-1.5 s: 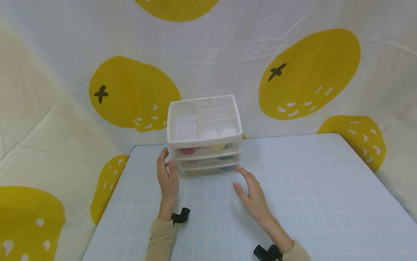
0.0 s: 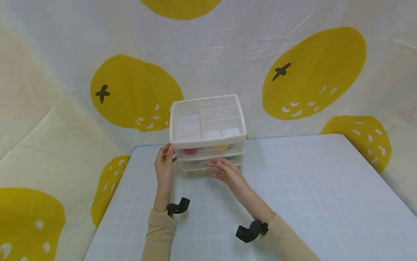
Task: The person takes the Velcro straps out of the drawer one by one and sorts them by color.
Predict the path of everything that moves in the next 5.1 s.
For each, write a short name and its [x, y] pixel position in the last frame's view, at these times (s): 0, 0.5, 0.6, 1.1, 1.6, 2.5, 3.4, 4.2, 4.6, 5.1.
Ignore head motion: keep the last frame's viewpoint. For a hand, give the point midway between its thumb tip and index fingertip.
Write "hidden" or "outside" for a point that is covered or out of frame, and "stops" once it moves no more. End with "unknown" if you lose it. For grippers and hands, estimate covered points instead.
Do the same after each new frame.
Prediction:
clear plastic drawer: [208, 151] [208, 151] [208, 151] [208, 150] [208, 151] [208, 155] [209, 163] [210, 169] stops
right hand: [213, 162] [210, 156] [211, 155] [209, 152] [211, 152] [213, 162] [216, 172] [217, 180] [216, 185] [217, 186]

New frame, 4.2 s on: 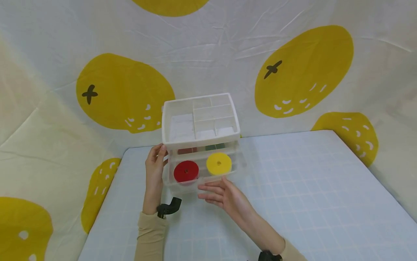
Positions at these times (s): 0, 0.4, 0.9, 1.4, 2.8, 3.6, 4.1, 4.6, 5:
right hand: [211, 181] [211, 185] [212, 186] [212, 194] [224, 178] [218, 168] [216, 171] stops

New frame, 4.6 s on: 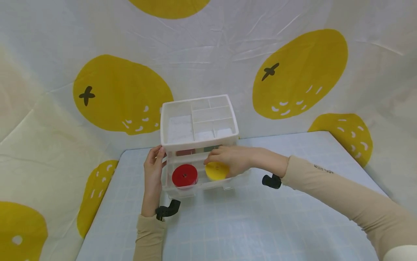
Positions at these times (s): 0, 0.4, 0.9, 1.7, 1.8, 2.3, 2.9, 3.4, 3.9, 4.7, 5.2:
yellow Velcro strap roll: [217, 170] [217, 170] [218, 169] [221, 164] [222, 163] [230, 160] [245, 155] [260, 150] [263, 146] [257, 149] [252, 155]
right hand: [214, 174] [215, 174] [215, 174] [218, 169] [219, 168] [226, 164] [242, 159] [258, 154] [261, 149] [254, 150] [249, 155]

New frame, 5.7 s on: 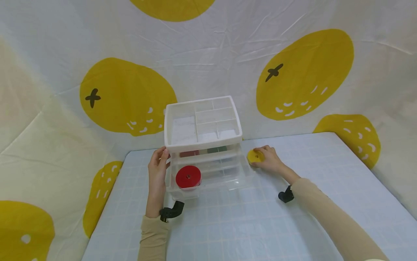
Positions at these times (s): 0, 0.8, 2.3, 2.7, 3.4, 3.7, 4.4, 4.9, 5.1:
right hand: [253, 157] [253, 158] [263, 158] [261, 155] [239, 164] [228, 166] [201, 176] [189, 177] [187, 178]

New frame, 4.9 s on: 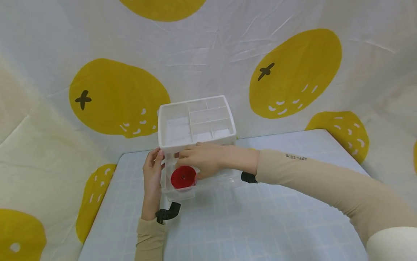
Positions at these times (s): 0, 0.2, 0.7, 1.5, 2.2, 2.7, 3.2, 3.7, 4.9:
red Velcro strap roll: [183, 178] [183, 178] [182, 179] [181, 179] [188, 175] [197, 166] [214, 161] [234, 156] [263, 157]
right hand: [184, 177] [182, 179] [180, 183] [178, 183] [183, 179] [193, 170] [211, 166] [232, 161] [262, 161]

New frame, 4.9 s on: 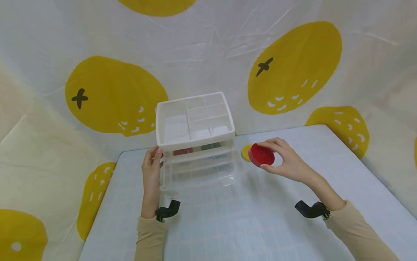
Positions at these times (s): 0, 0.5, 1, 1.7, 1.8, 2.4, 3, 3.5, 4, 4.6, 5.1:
red Velcro strap roll: [261, 154] [263, 159] [259, 165] [257, 169] stops
right hand: [260, 158] [262, 161] [257, 167] [254, 171] [254, 171] [254, 172] [254, 171] [254, 175] [246, 188] [226, 203] [212, 201]

